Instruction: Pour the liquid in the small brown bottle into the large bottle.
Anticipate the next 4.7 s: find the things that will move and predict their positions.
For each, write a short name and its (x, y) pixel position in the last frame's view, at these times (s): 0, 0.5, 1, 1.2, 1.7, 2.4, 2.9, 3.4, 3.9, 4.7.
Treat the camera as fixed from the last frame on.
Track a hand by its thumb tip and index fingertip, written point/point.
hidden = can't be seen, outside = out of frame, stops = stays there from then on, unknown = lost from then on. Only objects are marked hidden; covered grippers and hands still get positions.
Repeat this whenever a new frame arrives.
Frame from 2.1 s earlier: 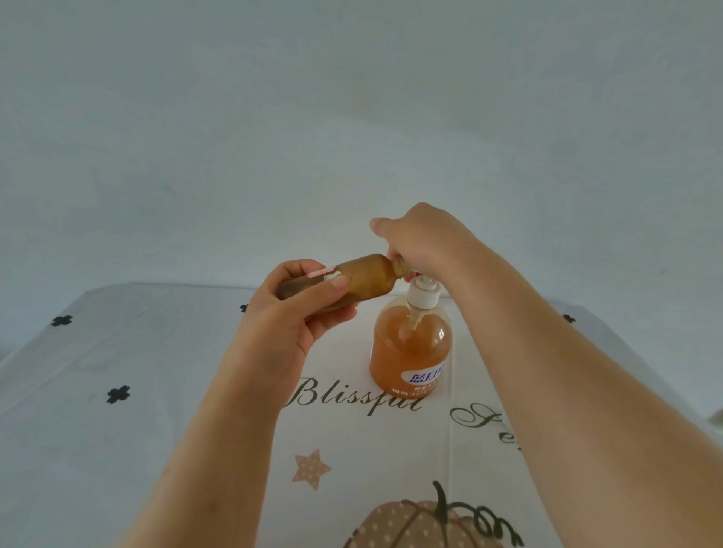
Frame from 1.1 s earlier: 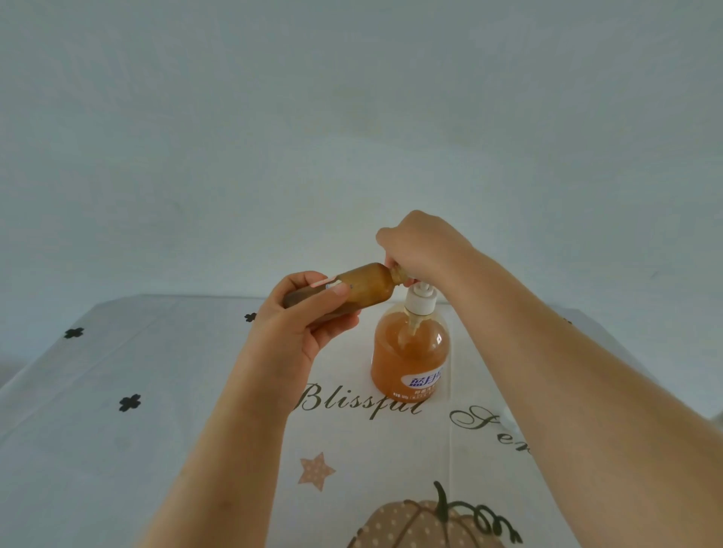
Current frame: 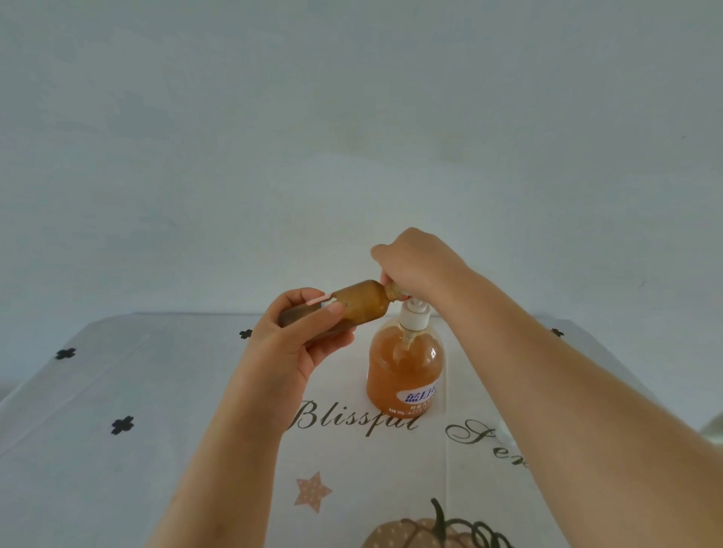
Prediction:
small brown bottle: (341, 310) (339, 313) (350, 318) (354, 320) (353, 322) (353, 314) (355, 322) (354, 315) stops
left hand: (341, 307)/(329, 295) (343, 311)/(327, 305) (364, 347)/(351, 307) (366, 347)/(359, 308) (365, 348)/(357, 310) (372, 340)/(350, 303) (360, 343)/(351, 319) (364, 335)/(352, 309) (365, 345)/(349, 308) (373, 340)/(352, 306)
right hand: (384, 256)/(380, 280) (383, 257)/(383, 282) (386, 258)/(383, 280) (384, 258)/(382, 282) (382, 264)/(381, 289) (368, 236)/(377, 280) (371, 236)/(374, 282) (366, 238)/(376, 279) (371, 260)/(379, 286) (364, 255)/(378, 286)

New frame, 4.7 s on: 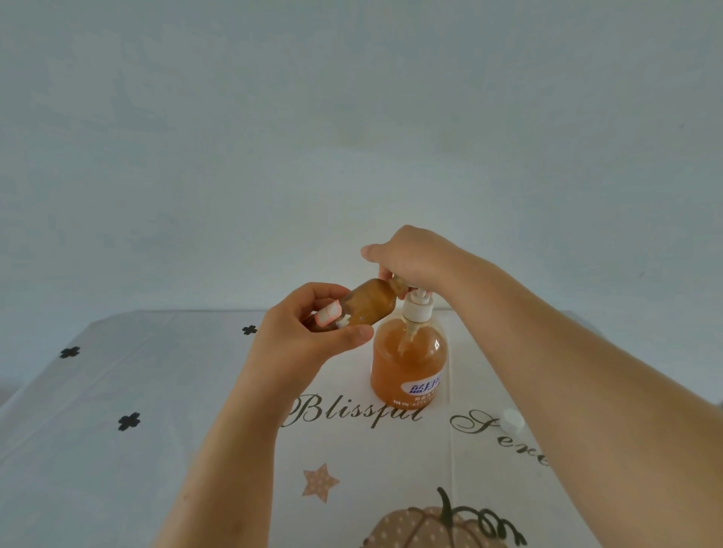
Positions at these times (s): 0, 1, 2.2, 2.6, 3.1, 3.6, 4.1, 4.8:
right hand: (366, 248)/(380, 279) (371, 236)/(379, 273) (381, 229)/(383, 265) (364, 227)/(375, 280) (371, 236)/(377, 279) (364, 235)/(376, 278) (363, 247)/(376, 284) (358, 238)/(375, 284)

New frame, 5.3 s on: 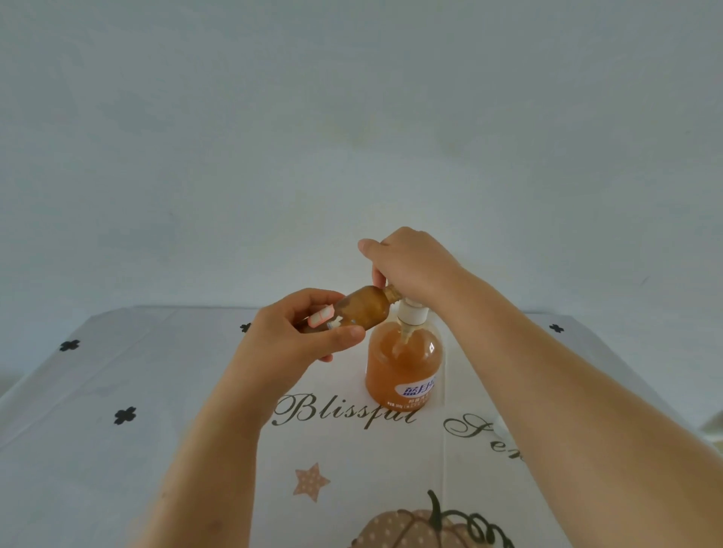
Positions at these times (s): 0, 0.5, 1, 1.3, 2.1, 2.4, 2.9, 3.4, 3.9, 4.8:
right hand: (368, 240)/(376, 279) (355, 222)/(371, 282) (355, 235)/(370, 291) (360, 224)/(372, 280) (355, 236)/(370, 291) (359, 226)/(374, 281) (352, 239)/(373, 282) (365, 228)/(380, 269) (358, 230)/(376, 272) (377, 244)/(375, 277)

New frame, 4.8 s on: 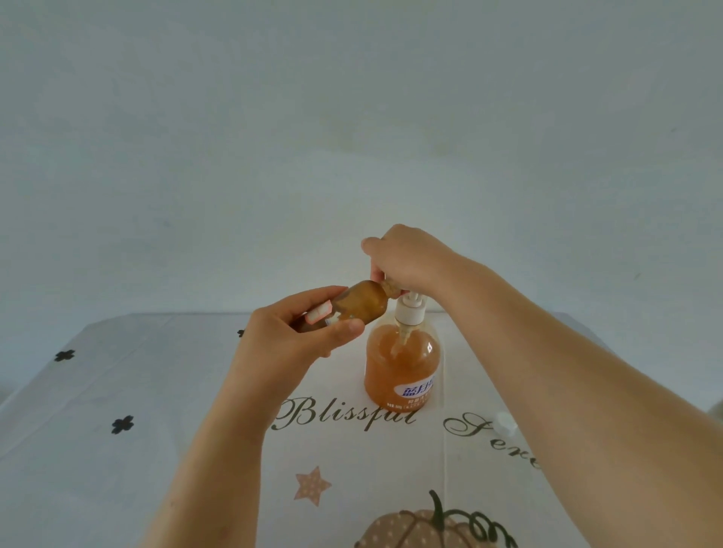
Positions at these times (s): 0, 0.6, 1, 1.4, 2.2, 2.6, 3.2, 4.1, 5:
left hand: (360, 324)/(349, 290) (359, 334)/(352, 304) (364, 329)/(360, 305) (368, 327)/(361, 300) (363, 324)/(361, 304) (364, 327)/(357, 297) (362, 338)/(348, 297) (363, 337)/(354, 300) (367, 331)/(357, 294)
right hand: (373, 246)/(371, 279) (363, 261)/(366, 289) (361, 252)/(367, 286) (363, 244)/(371, 281) (366, 240)/(370, 283) (375, 242)/(377, 276) (368, 256)/(373, 287) (365, 254)/(375, 284) (366, 248)/(377, 277)

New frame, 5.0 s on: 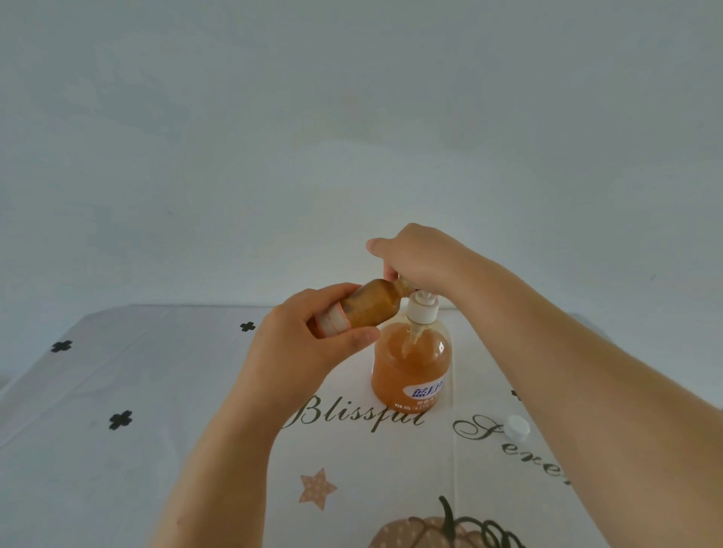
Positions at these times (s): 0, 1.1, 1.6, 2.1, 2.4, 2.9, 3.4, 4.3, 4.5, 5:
right hand: (376, 242)/(386, 273) (371, 234)/(384, 274) (373, 243)/(383, 281) (368, 241)/(380, 278) (384, 258)/(381, 283) (388, 255)/(384, 278) (370, 239)/(383, 278) (371, 237)/(383, 277) (370, 245)/(383, 281) (374, 238)/(385, 276)

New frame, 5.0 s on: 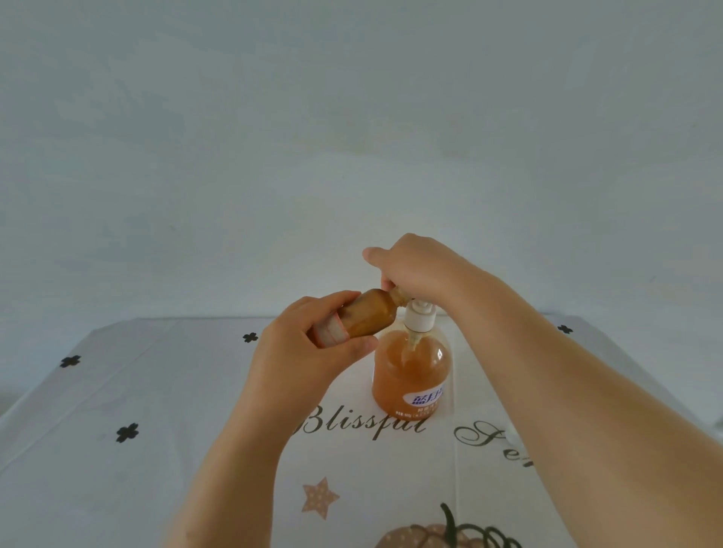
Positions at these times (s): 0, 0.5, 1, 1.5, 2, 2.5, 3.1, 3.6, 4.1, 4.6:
right hand: (371, 248)/(383, 284) (369, 253)/(383, 289) (376, 246)/(385, 281) (380, 258)/(386, 288) (383, 267)/(381, 291) (380, 255)/(383, 284) (386, 261)/(387, 288) stops

